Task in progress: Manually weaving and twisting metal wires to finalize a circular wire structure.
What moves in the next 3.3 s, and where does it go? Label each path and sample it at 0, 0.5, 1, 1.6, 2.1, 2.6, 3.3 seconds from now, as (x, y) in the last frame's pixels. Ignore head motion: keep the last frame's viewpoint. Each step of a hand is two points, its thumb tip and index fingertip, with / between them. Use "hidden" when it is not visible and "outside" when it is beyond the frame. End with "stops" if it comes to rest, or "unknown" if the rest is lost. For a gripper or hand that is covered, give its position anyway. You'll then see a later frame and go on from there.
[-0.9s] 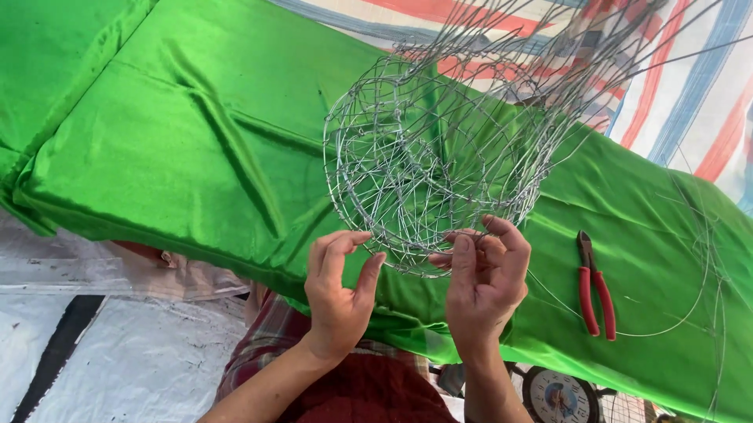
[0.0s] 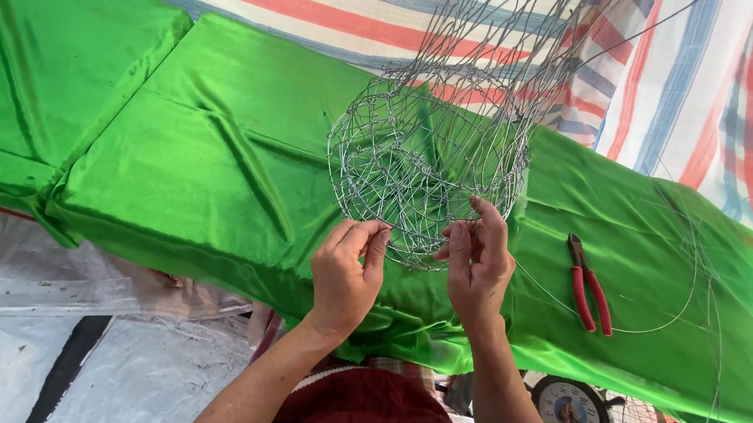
round woven wire basket: (426, 172) (428, 158) (426, 137) (420, 140) (423, 145) (426, 146) (434, 155)
left hand: (386, 228)/(386, 231) (447, 172)/(447, 147) (446, 167)/(444, 159) (451, 178)/(450, 170) (449, 195)/(451, 181) (450, 191)/(448, 182) (458, 182)/(451, 187)
right hand: (461, 227)/(473, 202) (464, 220)/(487, 203) (458, 158)/(467, 145) (506, 132)/(500, 140) (545, 213)/(527, 212) (508, 241)/(494, 235) (447, 276)/(444, 268)

